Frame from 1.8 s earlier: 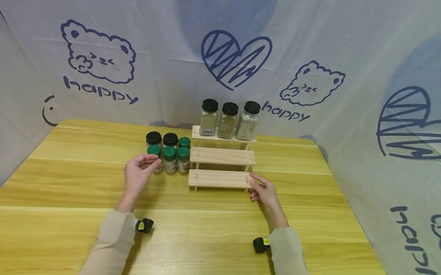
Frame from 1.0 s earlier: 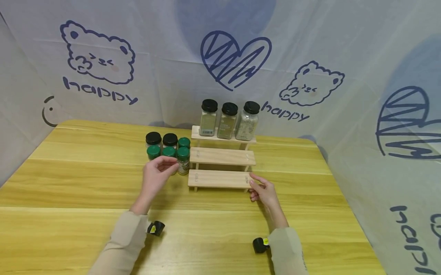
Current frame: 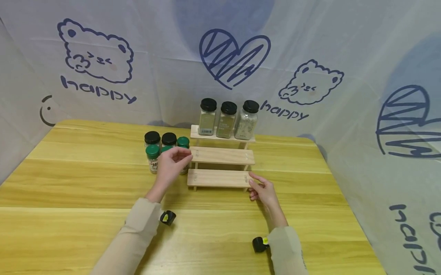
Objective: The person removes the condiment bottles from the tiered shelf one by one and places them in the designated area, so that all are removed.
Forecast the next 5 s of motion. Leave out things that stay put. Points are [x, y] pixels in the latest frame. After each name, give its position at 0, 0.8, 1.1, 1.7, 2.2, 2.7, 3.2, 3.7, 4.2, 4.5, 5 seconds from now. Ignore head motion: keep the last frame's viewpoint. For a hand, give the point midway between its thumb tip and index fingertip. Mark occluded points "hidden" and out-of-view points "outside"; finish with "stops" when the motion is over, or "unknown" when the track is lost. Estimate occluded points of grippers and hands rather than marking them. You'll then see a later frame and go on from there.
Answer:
left hand: [192, 153] [192, 141] [193, 137] [199, 131] [203, 121] [205, 115] [208, 110] [207, 110] [206, 112] stops

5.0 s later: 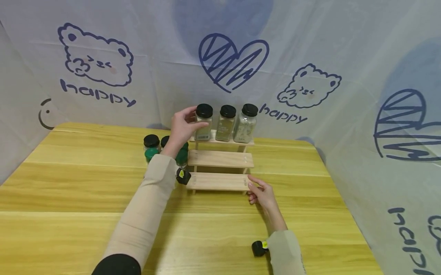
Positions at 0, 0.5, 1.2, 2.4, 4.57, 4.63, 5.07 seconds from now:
black-capped glass jar of beige spice: [203, 123] [201, 125] [203, 137] [196, 155] [178, 173] stops
left hand: [203, 116] [201, 119] [203, 129] [195, 147] [177, 167] stops

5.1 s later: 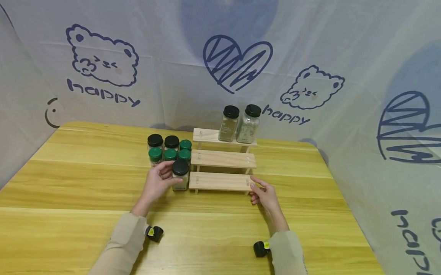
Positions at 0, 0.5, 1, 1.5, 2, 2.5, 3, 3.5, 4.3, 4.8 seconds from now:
left hand: [181, 169] [181, 170] [181, 168] [179, 170] [177, 172] [174, 175] [178, 178] [189, 178] [202, 174] [204, 171]

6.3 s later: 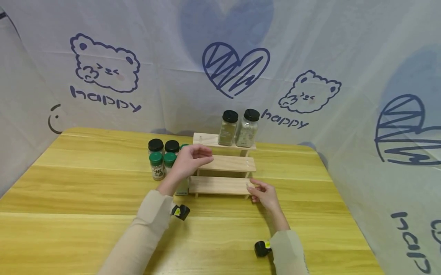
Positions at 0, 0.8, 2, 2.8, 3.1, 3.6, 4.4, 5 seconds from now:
black-capped glass jar of brown spice: [228, 128] [228, 128] [228, 128] [227, 129] [227, 128] [225, 132] [220, 146] [217, 157]
left hand: [212, 154] [218, 137] [227, 121] [228, 122] [228, 122] [225, 127] [221, 139] [218, 150]

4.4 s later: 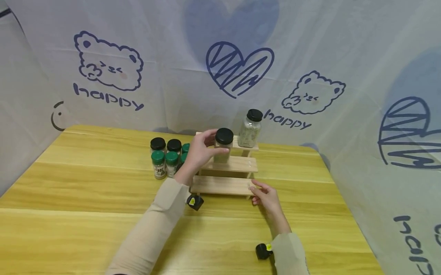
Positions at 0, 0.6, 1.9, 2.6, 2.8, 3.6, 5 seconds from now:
black-capped glass jar of brown spice: [223, 146] [219, 157] [206, 176] [197, 184] [194, 186] [171, 190] [166, 181]
left hand: [224, 139] [221, 150] [207, 169] [199, 177] [195, 178] [175, 183] [168, 174]

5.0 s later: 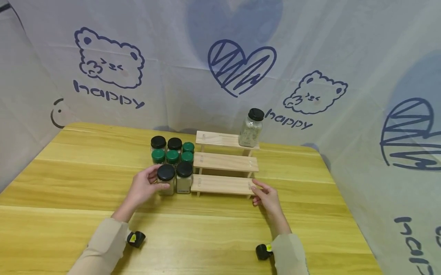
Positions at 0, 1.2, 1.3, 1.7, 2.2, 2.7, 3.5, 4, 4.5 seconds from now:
left hand: [168, 173] [166, 170] [166, 171] [162, 173] [162, 180] [176, 182] [198, 181] [211, 176] [216, 170]

